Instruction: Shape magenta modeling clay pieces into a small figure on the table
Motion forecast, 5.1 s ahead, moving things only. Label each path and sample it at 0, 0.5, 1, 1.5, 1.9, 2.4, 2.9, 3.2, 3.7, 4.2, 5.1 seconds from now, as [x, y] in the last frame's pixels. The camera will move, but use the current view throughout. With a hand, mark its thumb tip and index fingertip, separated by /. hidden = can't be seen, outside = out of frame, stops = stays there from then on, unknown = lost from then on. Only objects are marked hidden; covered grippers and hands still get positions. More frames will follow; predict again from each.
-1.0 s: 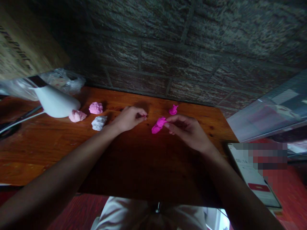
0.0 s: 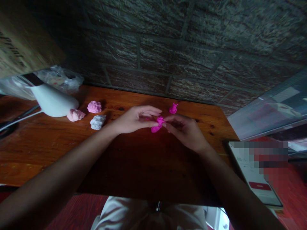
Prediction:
magenta clay piece shaped into a small cap: [160, 120] [161, 121] [161, 121] [164, 123] [160, 120] [157, 114] [158, 117] [159, 118] [160, 117] stops
tiny magenta clay strip: hidden hidden hidden hidden [173, 122] [171, 133] stops
left hand: [158, 126]/[161, 114] [159, 125]/[160, 119] [161, 127]/[163, 117] [163, 131]/[168, 119] [160, 124]/[160, 117] [158, 118]/[156, 114] [159, 123]/[158, 113] [159, 123]/[159, 114] [160, 121]/[159, 112] [163, 122]/[160, 115] [164, 121]/[161, 113]
right hand: [163, 125]/[160, 123] [163, 123]/[161, 121] [164, 122]/[162, 118] [164, 123]/[162, 122] [173, 120]/[171, 120] [166, 125]/[163, 124] [162, 127]/[159, 128] [164, 124]/[163, 124] [165, 120]/[162, 121] [164, 121]/[161, 120] [165, 119]/[162, 118]

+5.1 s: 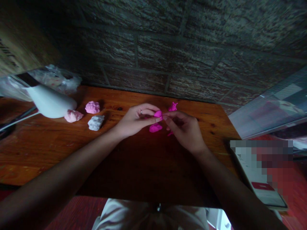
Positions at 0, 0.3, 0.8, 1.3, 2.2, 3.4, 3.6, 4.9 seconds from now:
left hand: [162, 120]/[160, 113] [161, 120]/[160, 111] [161, 121]/[160, 110] [161, 120]/[159, 110] [159, 114]/[160, 107] [161, 120]/[159, 105] [161, 119]/[158, 103] [158, 115]/[156, 104]

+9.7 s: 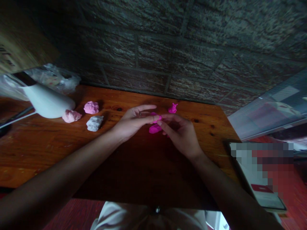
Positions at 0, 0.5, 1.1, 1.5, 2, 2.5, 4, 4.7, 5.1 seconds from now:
magenta clay piece shaped into a small cap: [157, 118] [158, 116] [152, 113] [154, 117] [156, 118] stops
left hand: [159, 118]/[157, 107] [159, 118]/[157, 105] [157, 112]/[153, 106] [159, 117]/[156, 112] [159, 118]/[157, 112] [161, 120]/[158, 112] stops
right hand: [158, 123]/[158, 118] [160, 120]/[160, 117] [162, 127]/[157, 128] [159, 129]/[155, 129] [161, 122]/[159, 123] [159, 123]/[160, 124] [159, 123]/[160, 118] [158, 125]/[157, 119] [158, 125]/[155, 119]

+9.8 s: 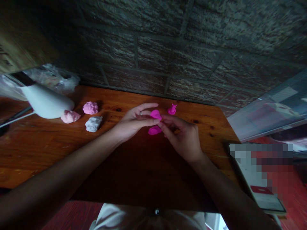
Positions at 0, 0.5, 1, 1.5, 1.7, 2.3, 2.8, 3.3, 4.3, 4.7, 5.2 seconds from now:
magenta clay piece shaped into a small cap: [156, 115] [156, 117] [159, 117] [158, 117] [158, 117] [158, 118] [158, 117] [163, 118] [163, 124] [160, 119] [157, 121]
left hand: [160, 121]/[159, 106] [161, 126]/[158, 111] [160, 118]/[157, 110] [160, 121]/[157, 109] [161, 120]/[157, 108] [159, 116]/[157, 107] [159, 121]/[159, 111] [162, 127]/[161, 111] [161, 128]/[166, 120] [162, 127]/[162, 116] [160, 128]/[160, 112]
right hand: [159, 125]/[157, 118] [159, 127]/[156, 117] [161, 125]/[158, 115] [162, 124]/[158, 116] [162, 125]/[159, 116] [161, 125]/[159, 115] [162, 121]/[160, 115] [166, 118]/[162, 118] [164, 118]/[160, 124] [164, 118]/[161, 123] [156, 119]/[155, 119]

